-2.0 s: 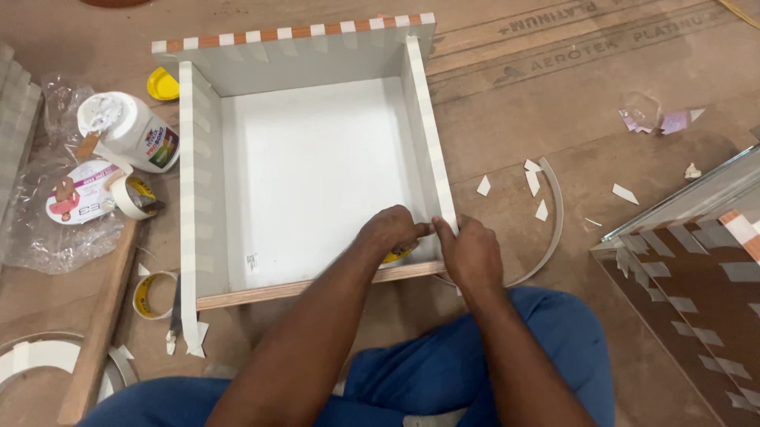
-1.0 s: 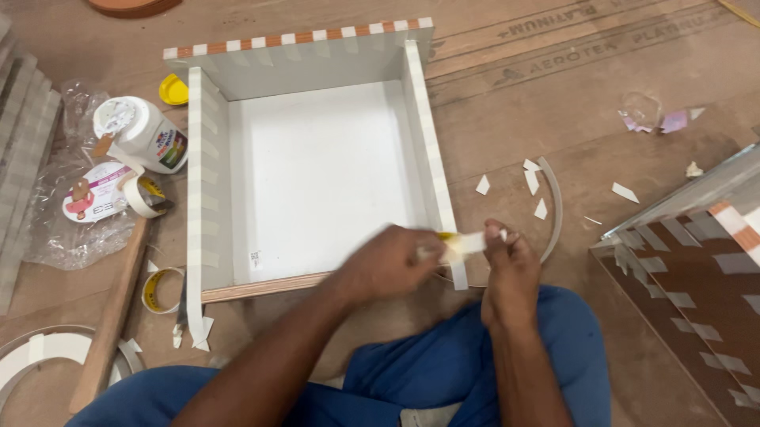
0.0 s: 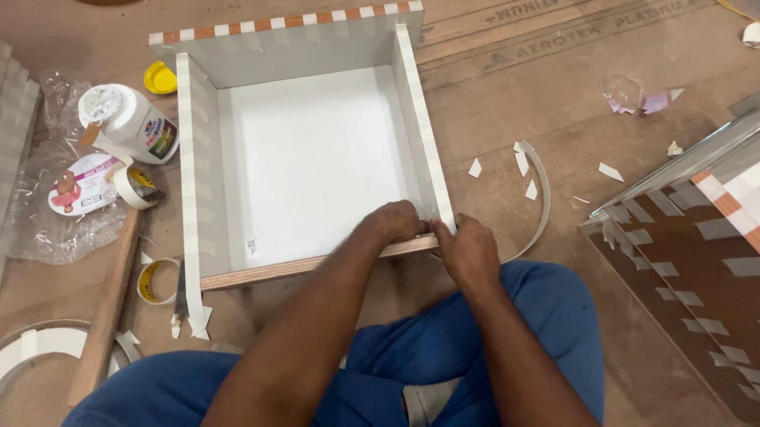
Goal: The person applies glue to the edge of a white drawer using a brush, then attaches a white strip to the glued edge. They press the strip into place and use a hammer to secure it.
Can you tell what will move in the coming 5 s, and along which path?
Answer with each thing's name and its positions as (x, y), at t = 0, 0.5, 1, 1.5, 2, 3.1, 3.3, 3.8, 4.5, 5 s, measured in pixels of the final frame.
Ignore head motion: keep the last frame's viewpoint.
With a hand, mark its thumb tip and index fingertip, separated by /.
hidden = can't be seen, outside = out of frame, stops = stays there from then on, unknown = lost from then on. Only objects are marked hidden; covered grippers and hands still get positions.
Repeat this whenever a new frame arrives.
masking tape roll with yellow core: hidden hidden (97, 253) (89, 242) hidden (65, 246) stops
flat glue brush: (96, 122) (96, 122) (96, 122) (96, 122) (93, 123) (71, 142) (59, 162) (66, 168) (177, 314) (201, 289)
left hand: (431, 228)/(408, 231) (404, 241)/(399, 239) (119, 256)/(109, 253) (65, 234)/(47, 242) (64, 130)/(49, 144) (34, 142)/(49, 148) (26, 161)/(39, 165) (25, 162)/(29, 154) (173, 354)/(193, 342) (201, 318)/(175, 302)
right hand: (440, 223)/(453, 230) (436, 232)/(457, 214) (430, 238)/(454, 182) (324, 285)/(330, 250) (329, 279)/(340, 244) (323, 269)/(340, 243) (325, 266)/(340, 241) (322, 267)/(338, 240) (227, 335)/(211, 307) (296, 351)/(297, 334)

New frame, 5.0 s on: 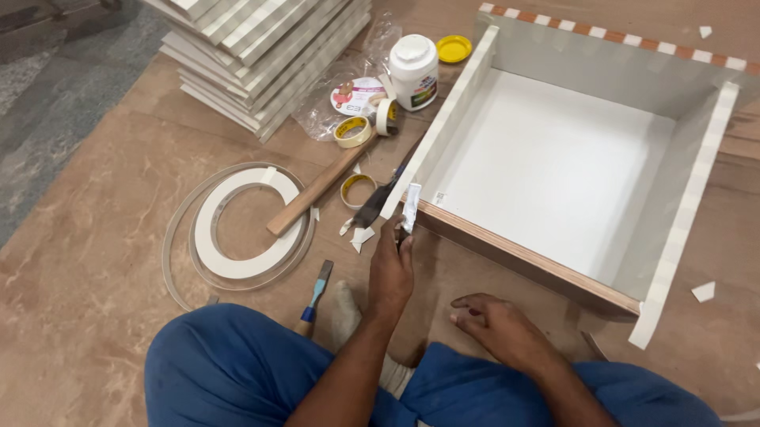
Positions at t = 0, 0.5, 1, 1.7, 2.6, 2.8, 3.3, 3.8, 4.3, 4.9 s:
flat glue brush: (408, 217) (413, 228) (406, 221) (402, 222) (418, 219) (418, 230) (422, 231) (421, 235) (451, 241) (421, 229)
left hand: (407, 236)/(398, 213) (414, 250)/(406, 225) (402, 242)/(400, 217) (397, 241)/(395, 218) (414, 233)/(412, 209) (416, 252)/(412, 226) (419, 241)/(417, 219) (414, 256)/(410, 228) (441, 261)/(440, 238) (414, 244)/(411, 225)
right hand: (452, 317)/(455, 305) (450, 327)/(455, 314) (452, 326)/(457, 312) (453, 324)/(458, 312) (452, 327)/(457, 314) (452, 327)/(458, 313) (454, 325)/(458, 312) (453, 328)/(461, 312) (454, 331)/(460, 316) (622, 268)/(604, 279)

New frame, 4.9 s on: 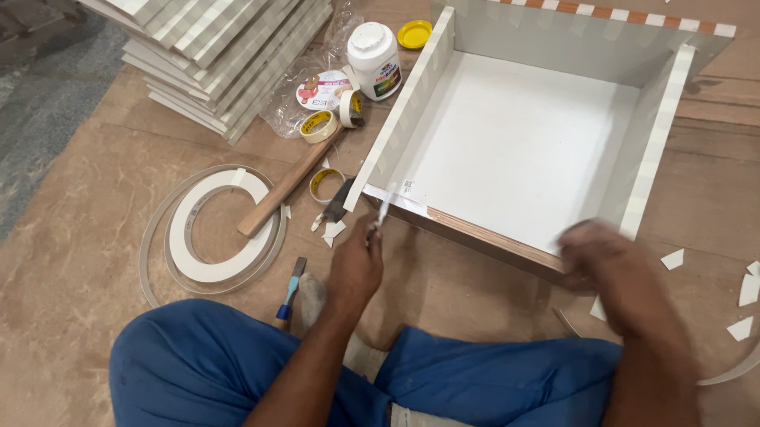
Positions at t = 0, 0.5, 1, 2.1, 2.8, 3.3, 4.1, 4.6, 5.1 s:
flat glue brush: (381, 215) (437, 237) (410, 228) (480, 262) (469, 253) (525, 293) (546, 280) (502, 272) (567, 305)
left hand: (378, 231)/(375, 212) (437, 261)/(430, 237) (413, 255)/(409, 235) (468, 288)/(467, 265) (470, 277)/(463, 254) (506, 320)/(505, 287) (535, 308)/(531, 283) (494, 299)/(489, 274) (548, 334)/(549, 305)
right hand: (583, 238)/(567, 250) (734, 231)/(698, 244) (735, 229)/(700, 241) (732, 231)/(703, 246) (676, 221)/(655, 220) (683, 218)/(661, 214) (683, 218)/(660, 215) (688, 218)/(662, 214) (692, 219)/(666, 214)

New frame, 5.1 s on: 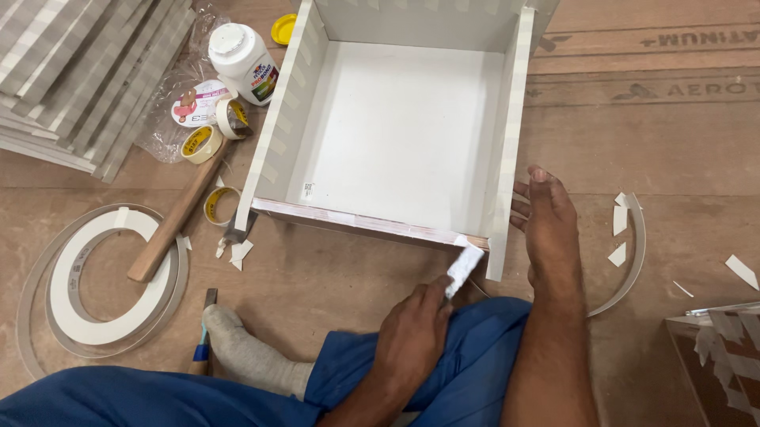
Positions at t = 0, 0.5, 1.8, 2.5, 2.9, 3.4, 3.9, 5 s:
flat glue brush: (460, 274) (463, 266) (461, 271) (468, 277) (467, 278) (464, 262) (469, 268) (410, 237)
left hand: (447, 306)/(445, 277) (456, 303)/(451, 273) (460, 317)/(450, 282) (469, 321)/(458, 296) (464, 318)/(455, 293) (465, 299)/(453, 276) (471, 308)/(459, 284) (419, 271)/(405, 248)
right hand: (539, 172)/(528, 170) (544, 172)/(531, 169) (551, 170)/(535, 166) stops

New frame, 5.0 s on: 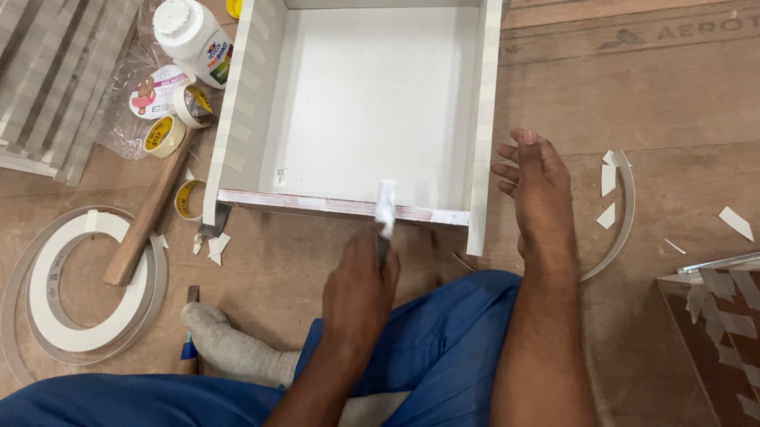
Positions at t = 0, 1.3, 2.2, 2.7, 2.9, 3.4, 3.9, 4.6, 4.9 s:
flat glue brush: (385, 217) (356, 246) (447, 250) (242, 220) (266, 235) (248, 230) (219, 229) (242, 215) (235, 227)
left hand: (397, 252)/(381, 228) (357, 277)/(348, 255) (436, 279)/(432, 252) (252, 242)/(235, 224) (271, 262)/(262, 242) (249, 256)/(242, 237) (222, 256)/(213, 238) (242, 238)/(236, 219) (240, 250)/(230, 230)

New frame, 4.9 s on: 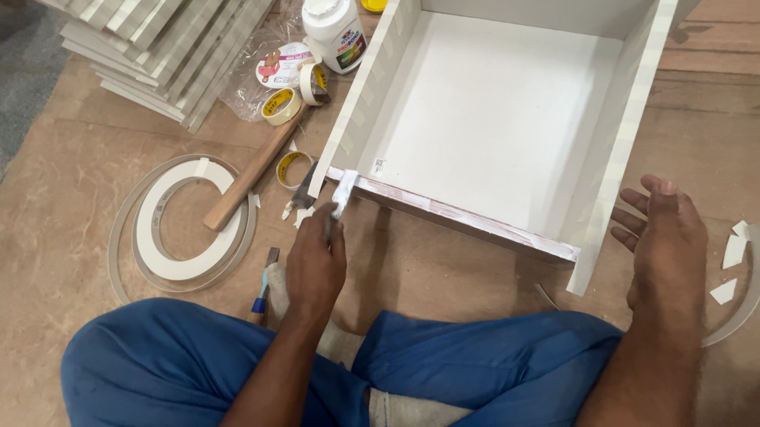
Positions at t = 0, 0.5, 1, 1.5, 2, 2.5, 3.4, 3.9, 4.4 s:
flat glue brush: (340, 200) (327, 197) (340, 198) (388, 212) (349, 208) (432, 240) (314, 84) (311, 15) (317, 14)
left hand: (340, 224)/(333, 203) (323, 218)/(320, 201) (345, 224)/(335, 203) (379, 236)/(378, 214) (345, 230)/(342, 212) (413, 268)/(412, 243) (309, 103)/(273, 75) (319, 32)/(292, 1) (352, 84)/(343, 34)
right hand: (665, 182)/(644, 181) (666, 183)/(647, 181) (667, 184)/(648, 182) (661, 183)/(643, 181) (662, 186)/(644, 179) (665, 183)/(644, 178) (665, 184)/(647, 180) (669, 175)/(663, 185) (743, 206)/(722, 205)

